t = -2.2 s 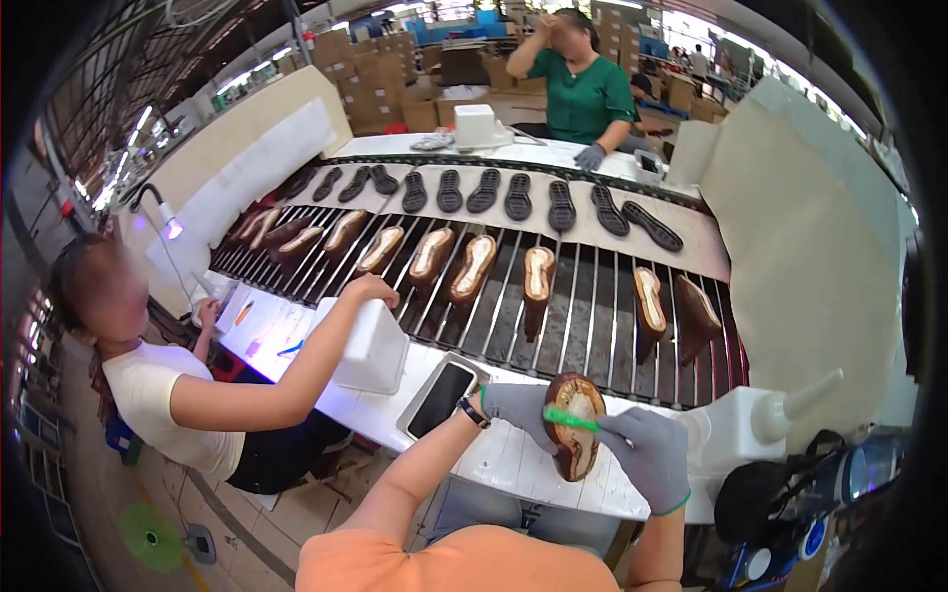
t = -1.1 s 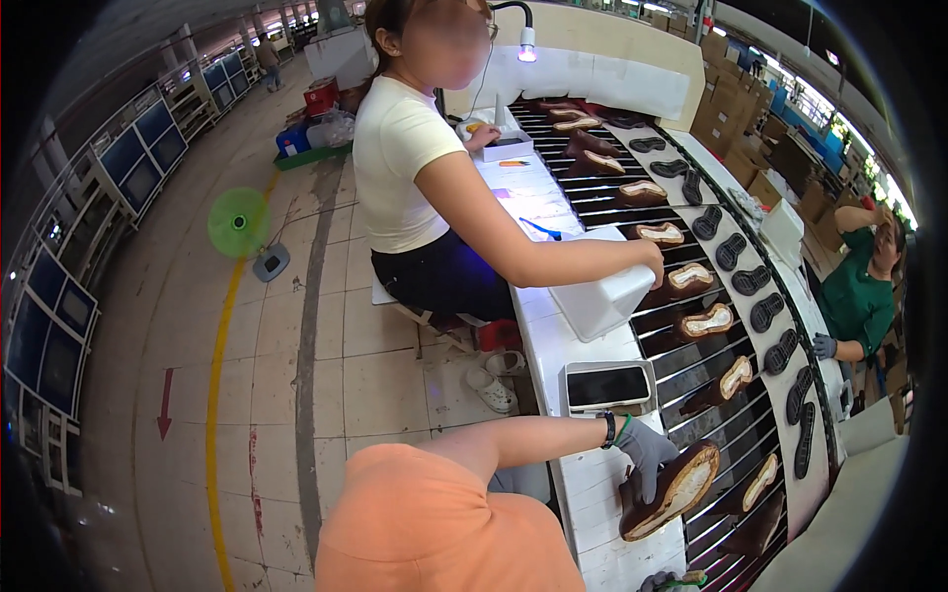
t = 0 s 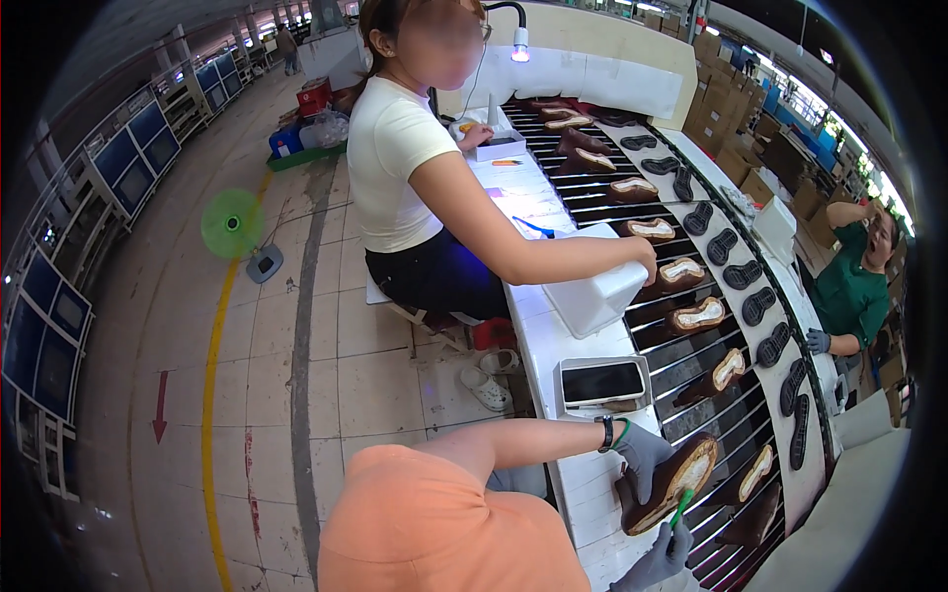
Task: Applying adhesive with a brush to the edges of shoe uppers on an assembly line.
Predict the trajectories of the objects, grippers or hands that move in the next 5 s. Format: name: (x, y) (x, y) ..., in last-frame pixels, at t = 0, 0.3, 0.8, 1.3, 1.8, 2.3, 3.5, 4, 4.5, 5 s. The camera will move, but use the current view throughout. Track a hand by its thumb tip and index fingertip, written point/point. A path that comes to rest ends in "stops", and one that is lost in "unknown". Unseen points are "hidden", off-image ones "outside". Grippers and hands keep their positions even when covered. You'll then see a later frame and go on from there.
green toothbrush: (680, 511) (655, 540) (672, 545) (675, 546) (677, 543) (674, 579) (681, 541) (674, 528) (683, 505) (692, 483)
right hand: (670, 524)/(679, 518) (646, 553)/(653, 552) (652, 559)/(663, 552) (655, 566)/(671, 553) (657, 567)/(671, 555) outside/(652, 586) (659, 566)/(674, 554) (667, 556)/(681, 546) (675, 536)/(688, 526) (680, 509)/(693, 501)

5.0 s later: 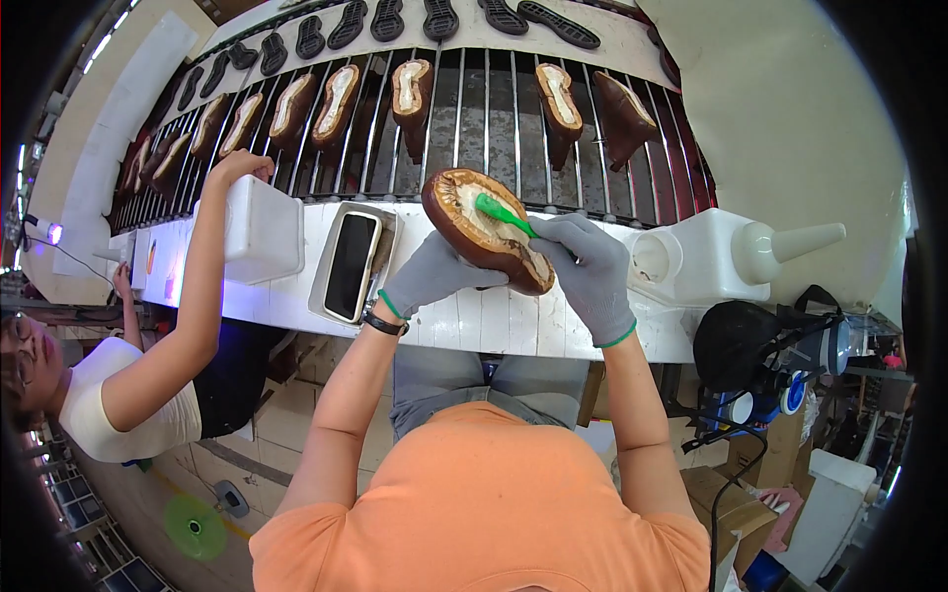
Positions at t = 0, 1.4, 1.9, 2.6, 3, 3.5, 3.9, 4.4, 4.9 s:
brown shoe upper: (486, 228) (489, 219) (459, 247) (466, 279) (479, 286) (480, 284) (484, 286) stops
green toothbrush: (508, 216) (536, 189) (537, 249) (514, 267) (526, 264) (534, 270) (537, 267) (543, 259) (547, 264)
left hand: (500, 281)/(499, 237) (505, 268)/(497, 217) (496, 290)/(477, 243) (505, 311)/(491, 266) (516, 315)/(506, 273) (518, 315)/(504, 269) (520, 316)/(507, 270) (523, 313)/(505, 269) (515, 322)/(503, 278)
right hand: (536, 243)/(535, 223) (555, 219)/(553, 204) (557, 276)/(551, 256) (537, 304)/(532, 279) (549, 305)/(543, 277) (548, 300)/(546, 282) (552, 302)/(551, 281) (558, 304)/(554, 278) (561, 292)/(557, 279)

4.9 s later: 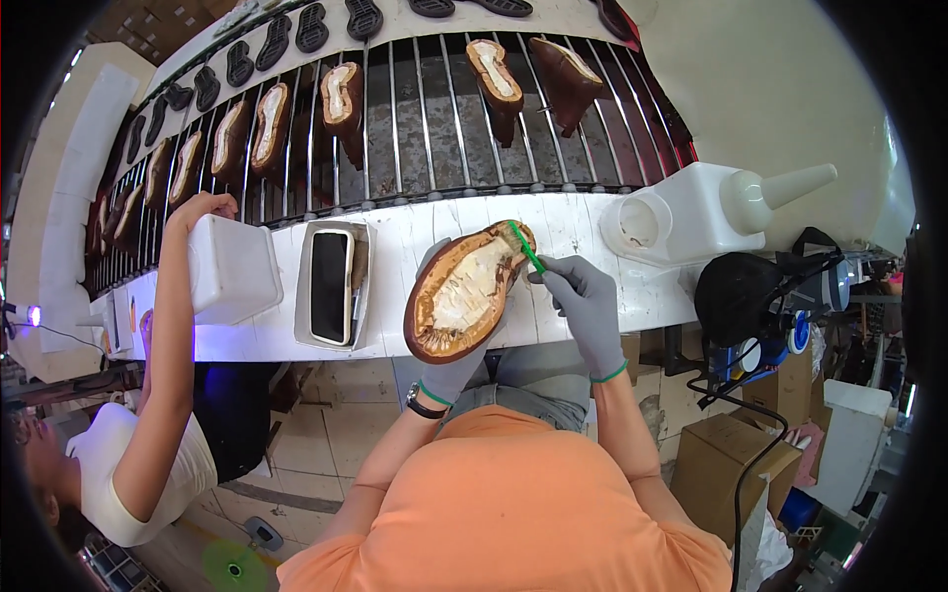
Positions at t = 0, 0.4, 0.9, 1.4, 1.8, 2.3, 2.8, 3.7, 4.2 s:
green toothbrush: (527, 250) (529, 252) (537, 248) (535, 233) (538, 226) (537, 249) (535, 264) (548, 264) (546, 251)
left hand: (505, 317)/(483, 273) (504, 316)/(482, 272) (503, 318)/(480, 275) (505, 310)/(482, 272) (502, 315)/(476, 271) (504, 318)/(478, 274) (499, 332)/(469, 283) (494, 327)/(474, 279) (484, 332)/(470, 288)
right hand: (547, 277)/(540, 264) (540, 283)/(536, 272) (550, 272)/(555, 263) (561, 253)/(564, 244) (549, 255)/(549, 243) (551, 278)/(550, 263) (560, 295)/(560, 284) (566, 289)/(552, 266) (560, 281)/(559, 260)

